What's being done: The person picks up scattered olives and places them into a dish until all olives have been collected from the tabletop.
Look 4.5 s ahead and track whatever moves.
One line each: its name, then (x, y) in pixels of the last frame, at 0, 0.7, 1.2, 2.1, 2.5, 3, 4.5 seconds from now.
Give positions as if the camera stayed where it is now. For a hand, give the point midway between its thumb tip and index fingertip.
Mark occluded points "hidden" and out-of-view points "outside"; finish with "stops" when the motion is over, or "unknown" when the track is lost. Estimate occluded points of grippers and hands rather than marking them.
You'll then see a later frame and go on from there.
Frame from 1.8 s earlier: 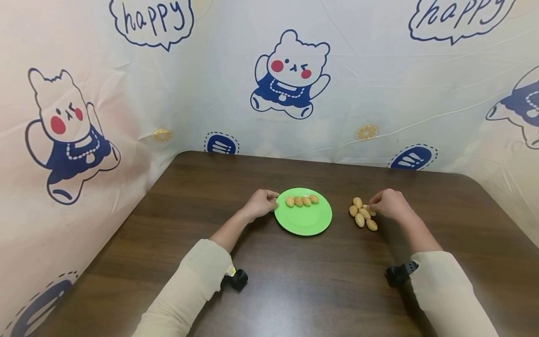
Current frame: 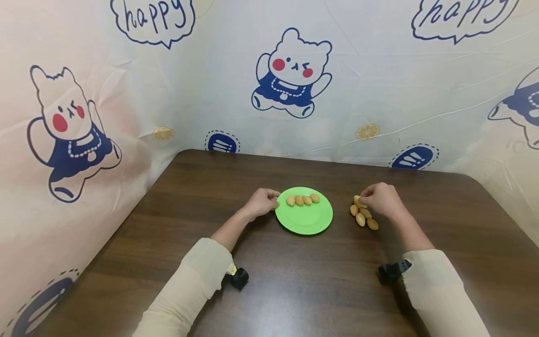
tan olive: (360, 201) (342, 202) (329, 206) (305, 211) (297, 214) (293, 217) (293, 217)
right hand: (353, 201) (335, 202) (322, 205) (297, 209) (287, 212) (285, 216) (318, 216)

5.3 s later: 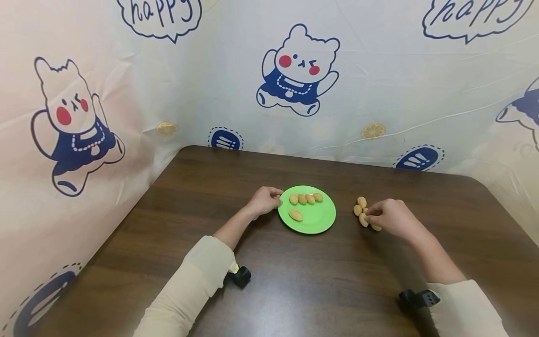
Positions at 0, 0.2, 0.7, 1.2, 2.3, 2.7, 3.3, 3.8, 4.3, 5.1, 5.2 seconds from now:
tan olive: (376, 227) (376, 227) (375, 225) (374, 225) (374, 222) (372, 218) (359, 211) (343, 209) (330, 207) (310, 204) (307, 204)
right hand: (358, 219) (366, 222) (372, 226) (367, 227) (369, 223) (366, 221) (354, 214) (336, 210) (321, 207) (303, 206) (301, 206)

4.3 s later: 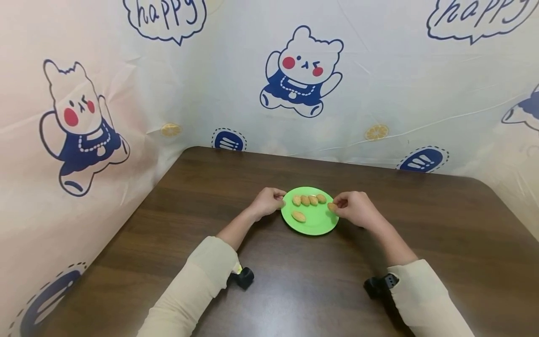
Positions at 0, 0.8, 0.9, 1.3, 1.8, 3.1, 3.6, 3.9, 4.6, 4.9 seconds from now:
tan olive: (334, 208) (313, 205) (310, 205) (306, 208) stops
right hand: (325, 208) (306, 207) (304, 207) (298, 210) (297, 212) (331, 213) (354, 209) (362, 206) (358, 202) (357, 202)

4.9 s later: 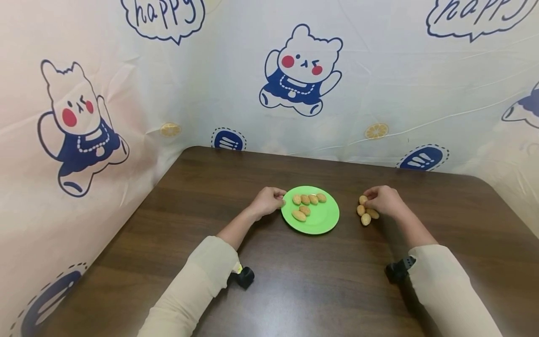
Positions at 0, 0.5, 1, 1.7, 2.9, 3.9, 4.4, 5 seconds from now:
tan olive: (363, 200) (363, 201) (363, 199) (361, 191) (338, 195) (320, 206) (316, 216) (315, 217)
right hand: (357, 201) (357, 202) (358, 201) (356, 192) (332, 196) (314, 207) (311, 216) (311, 217)

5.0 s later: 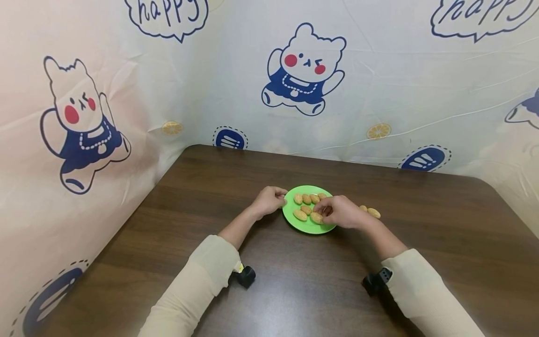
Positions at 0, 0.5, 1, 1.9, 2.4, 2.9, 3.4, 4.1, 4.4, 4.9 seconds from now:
right hand: (312, 216) (312, 218) (320, 214) (356, 206) (368, 206) (366, 212) (365, 213) (366, 213) (367, 211) (365, 207)

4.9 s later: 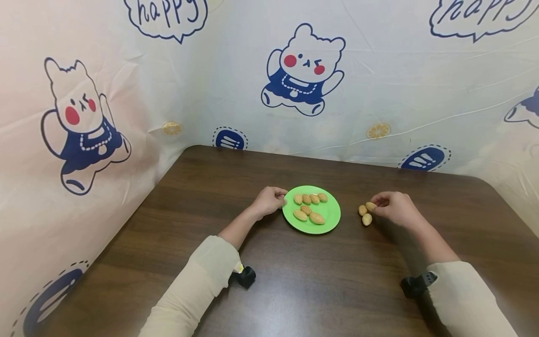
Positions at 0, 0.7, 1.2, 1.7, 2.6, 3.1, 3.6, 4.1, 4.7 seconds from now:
tan olive: (371, 207) (367, 202) (362, 201) (353, 203) (333, 203) (322, 205) (317, 209) stops
right hand: (365, 207) (361, 202) (356, 203) (347, 203) (326, 203) (316, 204) (311, 209) stops

